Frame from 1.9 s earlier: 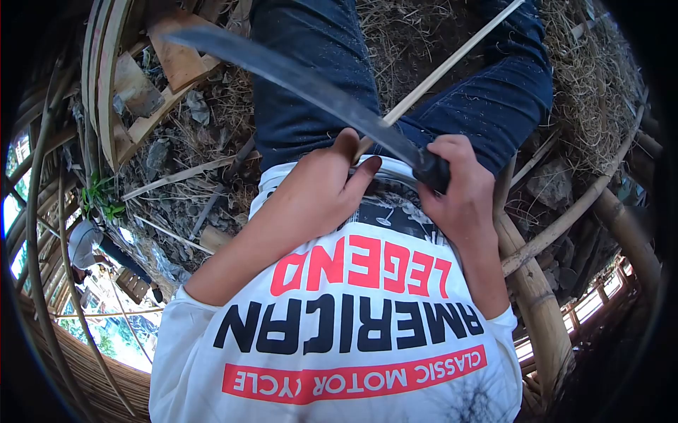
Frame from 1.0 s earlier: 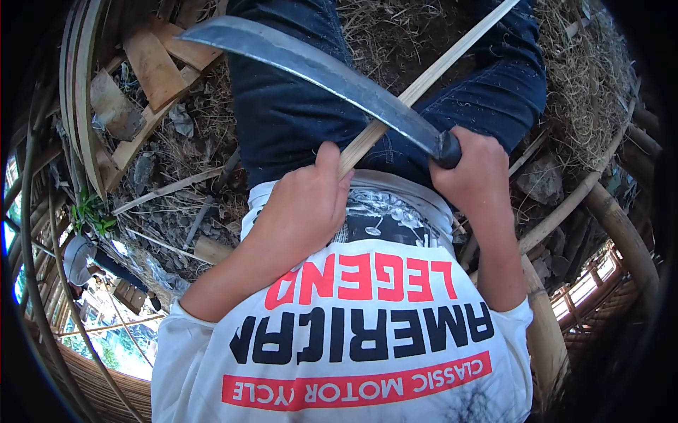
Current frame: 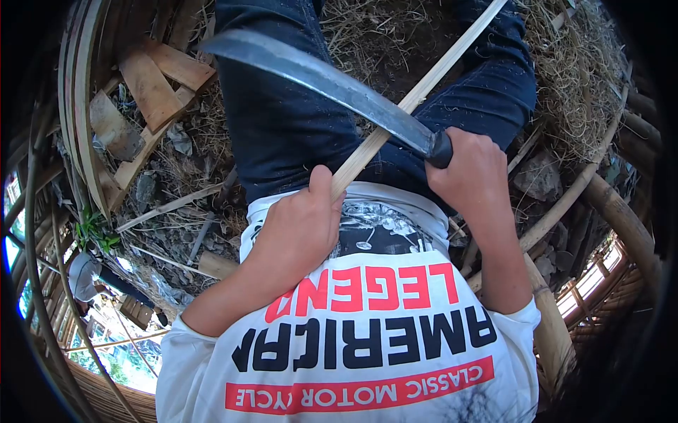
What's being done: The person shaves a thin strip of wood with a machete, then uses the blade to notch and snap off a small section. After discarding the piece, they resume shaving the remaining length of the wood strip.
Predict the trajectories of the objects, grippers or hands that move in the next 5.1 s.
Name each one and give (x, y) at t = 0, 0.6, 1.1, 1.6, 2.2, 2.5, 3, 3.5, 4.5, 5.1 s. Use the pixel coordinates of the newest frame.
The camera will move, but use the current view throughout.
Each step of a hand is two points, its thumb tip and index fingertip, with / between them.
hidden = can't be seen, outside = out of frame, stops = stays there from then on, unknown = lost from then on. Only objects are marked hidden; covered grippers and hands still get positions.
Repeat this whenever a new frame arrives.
machete with black handle: (344, 91) (370, 70) (389, 61) (417, 36) (426, 34) (436, 30) (444, 21) (436, 18) (443, 17) (453, 6)
long thin wood strip: (415, 97) (420, 89) (415, 89) (418, 82) (421, 77) (419, 77) (422, 70) (419, 62) (444, 42) (444, 41)
left hand: (339, 194)/(322, 192) (335, 192)/(319, 189) (333, 188)/(318, 185) (335, 187)/(319, 183) (334, 186)/(320, 182) (333, 186)/(318, 182) (328, 189)/(312, 186) (325, 189)/(309, 187) (325, 189)/(308, 187) (321, 193)/(303, 192)
right hand: (438, 148)/(448, 146) (455, 135)/(465, 136) (466, 131)/(476, 132) (479, 118)/(488, 118) (485, 115)/(492, 117) (496, 104)/(501, 108) (500, 95)/(505, 97) (502, 94)/(508, 95) (504, 87)/(510, 85) (509, 76)/(515, 75)

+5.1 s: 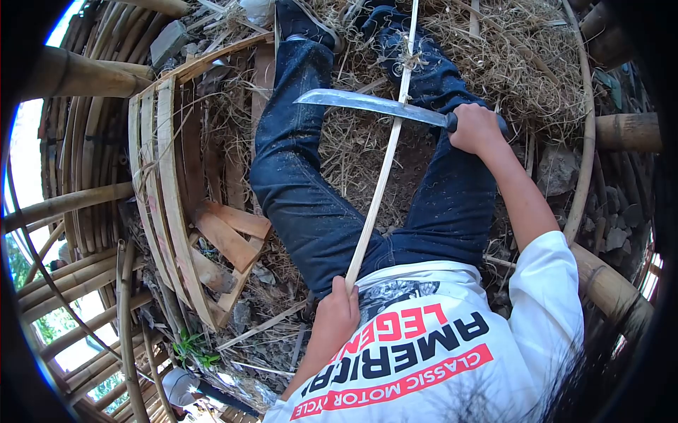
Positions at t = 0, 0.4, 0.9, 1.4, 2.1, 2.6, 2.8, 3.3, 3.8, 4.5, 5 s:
machete with black handle: (389, 108) (388, 105) (391, 74) (368, 123) (337, 141) (298, 210) (290, 211) (312, 260) (315, 261) (337, 195) (333, 192)
long thin wood strip: (391, 148) (391, 147) (387, 145) (387, 130) (384, 125) (342, 167) (341, 176) (387, 146) (391, 145) (394, 149) (393, 140)
left hand: (355, 286)/(345, 289) (355, 287)/(344, 291) (347, 297)/(337, 300) (343, 290)/(331, 295) (335, 293)/(325, 296) (310, 313)/(320, 301) (320, 313)/(330, 308) (374, 286)/(372, 270) (377, 278)/(374, 267) (376, 276)/(366, 280) (376, 274)/(369, 274)
right hand: (457, 128)/(462, 121) (456, 124)/(461, 116) (455, 102)/(460, 93) (436, 139)/(439, 128) (406, 167)/(412, 157) (367, 245)/(383, 234) (358, 259)/(375, 247) (385, 275)/(392, 259) (391, 269)/(400, 256) (411, 224)/(422, 218) (409, 219)/(418, 211)

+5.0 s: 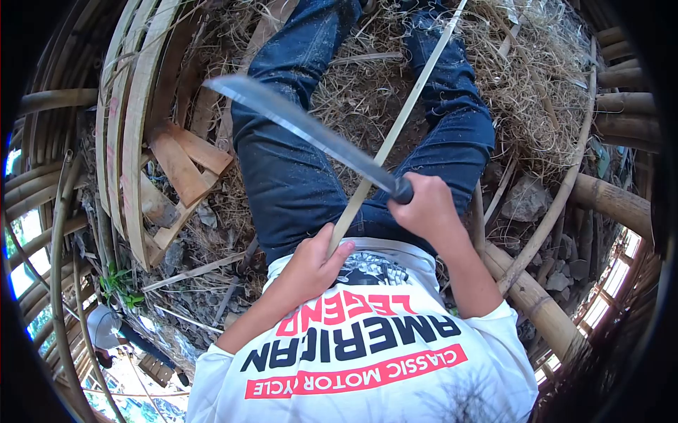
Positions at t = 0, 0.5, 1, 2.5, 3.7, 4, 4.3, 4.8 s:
machete with black handle: (323, 140) (412, 69) (435, 73) (436, 79) (416, 114) (412, 118) (408, 122) (411, 125)
long thin wood strip: (408, 108) (392, 112) (385, 124) (383, 134) (375, 151) (374, 154) (372, 159) (372, 160)
left hand: (349, 240)/(338, 239) (321, 242)/(309, 248) (320, 240)/(308, 248) (321, 242)/(311, 249) (324, 240)/(313, 245) (331, 240)/(317, 246) stops
right hand: (395, 192)/(406, 187) (442, 116)/(442, 113) (451, 103)/(446, 116) (454, 104)/(447, 120) (429, 139)/(423, 154) (427, 146)/(421, 160) (428, 148)/(422, 162) (427, 154)/(421, 167)

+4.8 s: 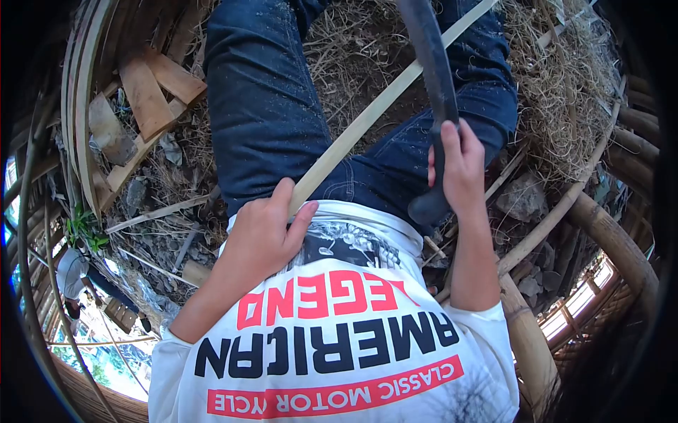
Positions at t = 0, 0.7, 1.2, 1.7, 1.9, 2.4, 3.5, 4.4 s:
machete with black handle: (438, 76) (446, 79) (456, 80) (450, 87) (430, 93) (382, 109) (352, 121) (354, 123)
long thin wood strip: (379, 106) (379, 98) (382, 100) (383, 89) (381, 79) (382, 69) (341, 73) (324, 85)
left hand: (309, 203)/(288, 205) (309, 188)/(288, 192) (321, 183)/(296, 185) (326, 176)/(299, 172) (322, 170)/(296, 165) (316, 157)/(295, 149) (291, 157)/(284, 121) (231, 131)/(275, 113)
right hand: (451, 116)/(437, 131) (452, 125)/(437, 138) (461, 135)/(446, 146) (450, 145)/(435, 154) (447, 147)/(432, 155) (424, 163)/(410, 168) (391, 189)/(376, 187) (380, 191)/(368, 196)

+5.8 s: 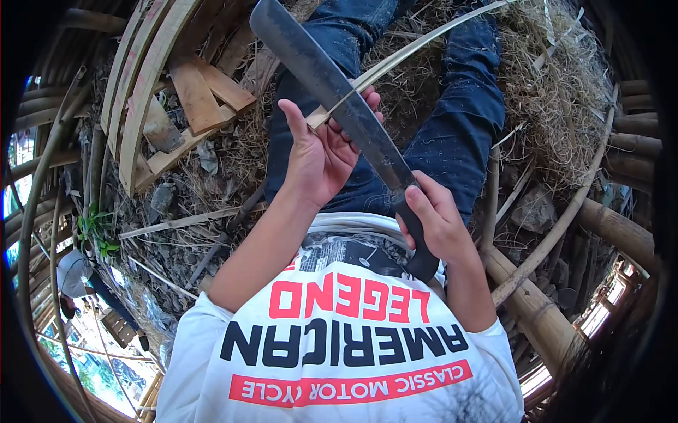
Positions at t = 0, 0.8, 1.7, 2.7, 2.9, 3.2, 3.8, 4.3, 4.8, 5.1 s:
machete with black handle: (355, 116) (345, 125) (327, 125) (478, 60) (474, 54) (468, 50) (496, 56) (474, 30) (370, 78) (371, 76)
long thin wood strip: (403, 55) (419, 39) (424, 35) (434, 56) (434, 52) (434, 52) (434, 52) (457, 29) (468, 28) (476, 31)
left hand: (273, 96)/(352, 82) (270, 99)/(352, 77) (266, 101)/(352, 71) (316, 206)/(323, 120) (302, 222)/(316, 179) (291, 210)/(292, 201) (334, 126)/(315, 78) (386, 117)/(365, 107) (382, 126)/(365, 123) (386, 132)/(368, 128)
right hand: (407, 184)/(391, 190) (404, 187)/(394, 198) (397, 193)/(387, 203) (456, 182)/(470, 153) (457, 174)/(471, 147) (457, 166)/(468, 137) (476, 136)/(488, 125) (477, 141)/(500, 124) (444, 150)/(455, 126) (440, 142)/(452, 135)

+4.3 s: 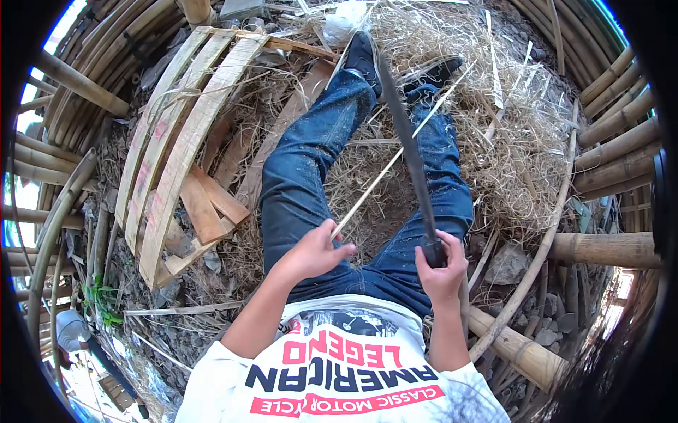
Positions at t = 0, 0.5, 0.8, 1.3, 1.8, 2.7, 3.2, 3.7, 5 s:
machete with black handle: (411, 153) (336, 207) (337, 205) (365, 185) (345, 198) (379, 160) (432, 124) (310, 235) (418, 141)
long thin wood strip: (397, 157) (404, 157) (410, 158) (414, 159) (416, 153) (414, 152) (411, 159) (418, 156) (415, 160)
left hand: (349, 239)/(333, 232) (345, 249)/(334, 246) (349, 253)/(336, 251) (351, 259)/(341, 259) (340, 255)/(332, 254) (325, 262)/(321, 266) (318, 278)/(317, 284) (334, 275)/(328, 276) (339, 288)/(323, 278)
right hand: (419, 245)/(436, 228) (397, 254)/(403, 236) (393, 249)/(403, 241) (410, 240)/(419, 238) (404, 231)/(412, 227) (421, 203)/(427, 201) (450, 171)/(457, 172) (373, 261)/(378, 254) (449, 192)/(454, 191)

